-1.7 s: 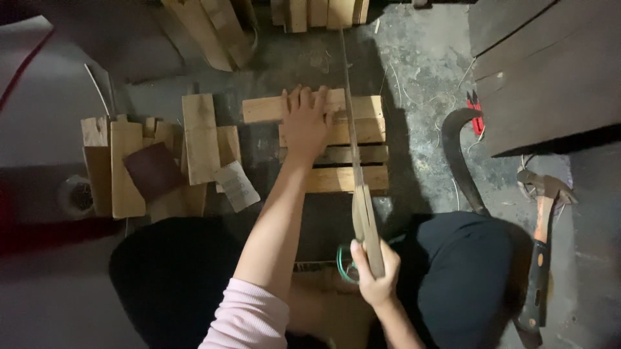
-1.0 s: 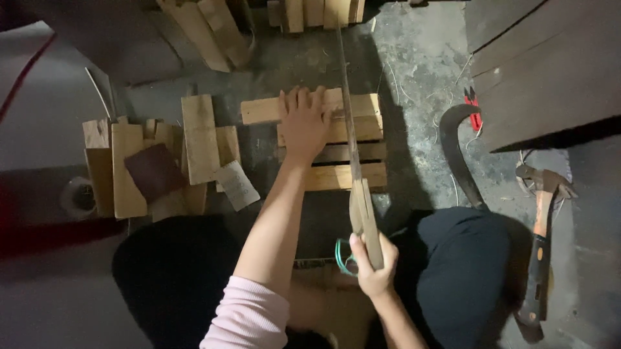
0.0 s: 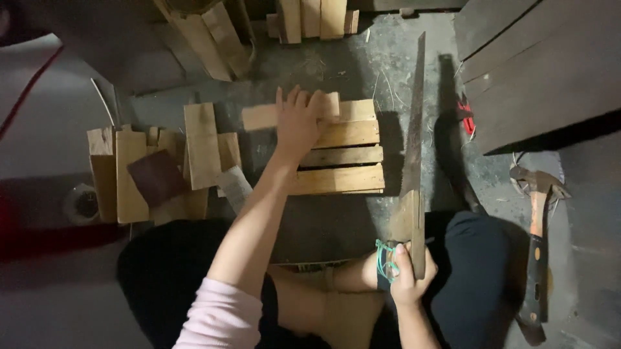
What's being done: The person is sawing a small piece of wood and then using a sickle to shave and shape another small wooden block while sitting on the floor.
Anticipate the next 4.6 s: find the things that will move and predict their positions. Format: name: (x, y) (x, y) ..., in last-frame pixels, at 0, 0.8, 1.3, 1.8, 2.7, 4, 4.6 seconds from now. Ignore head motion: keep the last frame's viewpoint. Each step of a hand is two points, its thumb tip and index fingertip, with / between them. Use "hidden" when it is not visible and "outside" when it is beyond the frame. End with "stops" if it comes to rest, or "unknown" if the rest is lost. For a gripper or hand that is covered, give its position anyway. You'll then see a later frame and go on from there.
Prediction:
hand saw with wooden handle: (412, 165) (407, 163) (395, 160) (369, 164) (359, 165) stops
small light wooden slat: (291, 111) (283, 154) (292, 112) stops
left hand: (329, 117)/(318, 91) (329, 147)/(307, 121) (326, 111)/(319, 88) (326, 115)/(314, 83) (329, 110)/(316, 89) stops
right hand: (401, 251)/(399, 254) (399, 249)/(396, 253) (390, 252)/(388, 258) (379, 255)/(376, 256) (374, 252)/(370, 256) (362, 246)/(364, 252) (361, 250)/(362, 258)

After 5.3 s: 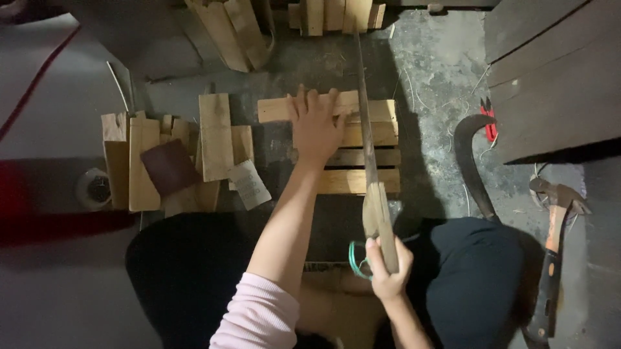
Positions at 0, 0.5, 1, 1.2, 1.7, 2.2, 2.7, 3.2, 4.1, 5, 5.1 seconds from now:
hand saw with wooden handle: (371, 160) (365, 162) (372, 168) (375, 153) (377, 165) (442, 168) (439, 179) (439, 140) (445, 119) stops
small light wooden slat: (309, 107) (308, 106) (308, 107) (310, 105) (309, 105) (310, 102) (320, 135) (292, 203) (289, 198) stops
left hand: (344, 114)/(332, 89) (342, 114)/(332, 89) (342, 115)/(333, 90) (345, 112)/(334, 89) (344, 111)/(333, 87) (347, 116)/(338, 89) (331, 148)/(313, 122) (268, 162)/(300, 172) (282, 167)/(278, 165) (278, 170)/(272, 168) (279, 169)/(272, 167)
right hand: (371, 245)/(372, 251) (366, 250)/(369, 259) (371, 256)/(373, 266) (373, 238)/(376, 249) (373, 256)/(377, 264) (432, 264)/(429, 267) (434, 279)/(428, 280) (416, 206)/(420, 231) (422, 183)/(433, 195) (426, 184)/(433, 187) (426, 186)/(432, 188)

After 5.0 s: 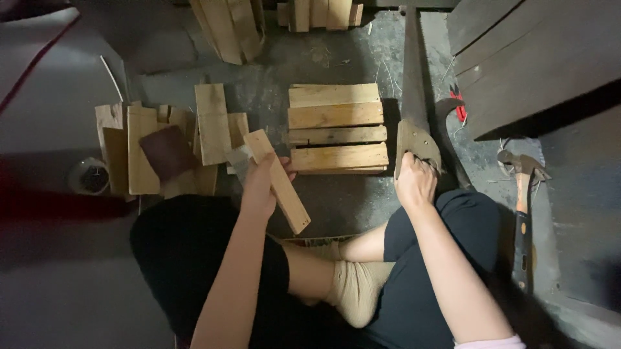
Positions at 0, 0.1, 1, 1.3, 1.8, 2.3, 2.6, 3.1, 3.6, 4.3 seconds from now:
hand saw with wooden handle: (413, 103) (413, 102) (413, 104) (411, 104) (411, 118) stops
small light wooden slat: (278, 181) (278, 181) (283, 180) (284, 177) (306, 189) (312, 178) (312, 184) (331, 170) (331, 241) (304, 281)
curved sickle with wooden handle: (462, 177) (462, 177) (462, 177) (462, 177) (462, 177) (480, 180) (501, 188) (529, 193) (426, 211) (390, 220)
left hand: (271, 153)/(263, 155) (271, 152)/(263, 154) (281, 156)/(269, 148) (289, 156)/(278, 144) (308, 175)/(303, 154) (318, 159)/(315, 151) (318, 159)/(316, 151) (335, 177)/(339, 149) (338, 249)/(347, 220) (318, 282)/(324, 274)
right hand: (401, 166)/(407, 167) (401, 167)/(406, 168) (386, 184)/(408, 164) (397, 164)/(411, 156) (492, 208)/(494, 203) (500, 214)/(493, 207) (508, 227)/(509, 210) (500, 259)/(479, 221) (410, 263)/(405, 254) (376, 247)/(388, 228)

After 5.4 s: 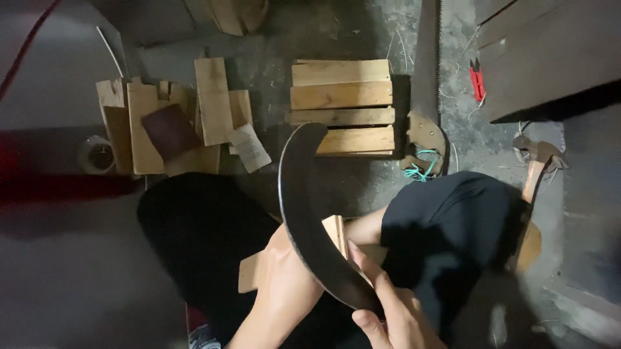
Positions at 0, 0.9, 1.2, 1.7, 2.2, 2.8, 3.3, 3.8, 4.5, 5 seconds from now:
small light wooden slat: (306, 247) (290, 238) (288, 147) (300, 186) (282, 84) (291, 75) (293, 75) (293, 77) (296, 67) (294, 72)
curved sickle with wooden handle: (354, 291) (338, 253) (408, 193) (371, 187) (407, 181) (369, 135) (363, 136) (363, 133) (367, 135) (362, 134)
left hand: (335, 250)/(327, 213) (320, 246)/(308, 219) (292, 157)/(281, 142) (309, 152)/(307, 146) (305, 76)/(308, 69) (317, 79)/(316, 64) (328, 90)/(320, 68) (325, 105)/(321, 64) (325, 86)/(325, 52) (326, 100)/(323, 53)
right hand: (357, 311)/(357, 251) (347, 273)/(345, 229) (387, 208)/(384, 171) (362, 193)/(376, 167) (395, 209)/(392, 180) (368, 147)/(365, 133) (363, 143)/(354, 148) (361, 140)/(352, 156) (366, 143)/(360, 151) (361, 142)/(356, 150)

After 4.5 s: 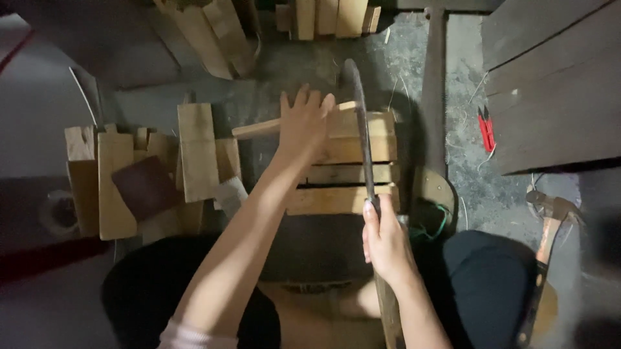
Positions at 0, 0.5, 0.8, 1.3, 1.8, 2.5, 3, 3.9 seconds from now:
small light wooden slat: (296, 119) (293, 124) (294, 117) (292, 121) (276, 176) (317, 330) (317, 332) (350, 321)
curved sickle with wooden handle: (372, 196) (366, 193) (374, 197) (369, 196) (374, 266) (376, 252) (371, 268) (377, 289)
left hand: (326, 138)/(326, 105) (327, 154)/(324, 105) (320, 109)/(325, 96) (324, 144)/(323, 99) (296, 162)/(294, 148) outside/(324, 289) (332, 347)/(303, 306) (354, 342)/(346, 333)
right hand: (371, 208)/(364, 212) (365, 205)/(360, 210) (370, 213)/(369, 217) (365, 204)/(362, 209) (382, 275)/(363, 280) (370, 275)/(382, 262) (375, 288)/(385, 264) (399, 312)/(397, 311)

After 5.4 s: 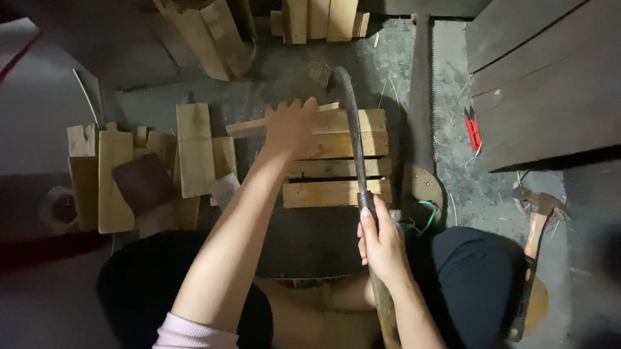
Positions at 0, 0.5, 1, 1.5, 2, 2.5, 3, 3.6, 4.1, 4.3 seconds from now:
small light wooden slat: (283, 119) (284, 120) (284, 120) (284, 120) (285, 115) (279, 119) (307, 312) outside outside outside
curved sickle with wooden handle: (364, 194) (360, 193) (361, 193) (361, 194) (363, 195) (363, 200) (389, 297) (363, 278) (378, 286) outside
left hand: (310, 124)/(305, 113) (323, 143)/(309, 116) (316, 148)/(311, 110) (315, 152)/(311, 111) (324, 124)/(311, 111) (319, 124)/(309, 105) (307, 335)/(305, 322) (269, 311)/(309, 304) (278, 337)/(297, 318) outside
right hand: (367, 212)/(363, 198) (364, 213)/(363, 199) (362, 216)/(361, 197) (362, 216)/(363, 197) (364, 217)/(364, 203) (364, 222)/(360, 210) (385, 332)/(401, 299) (354, 292)/(382, 256) (369, 296)/(361, 262) outside/(361, 304)

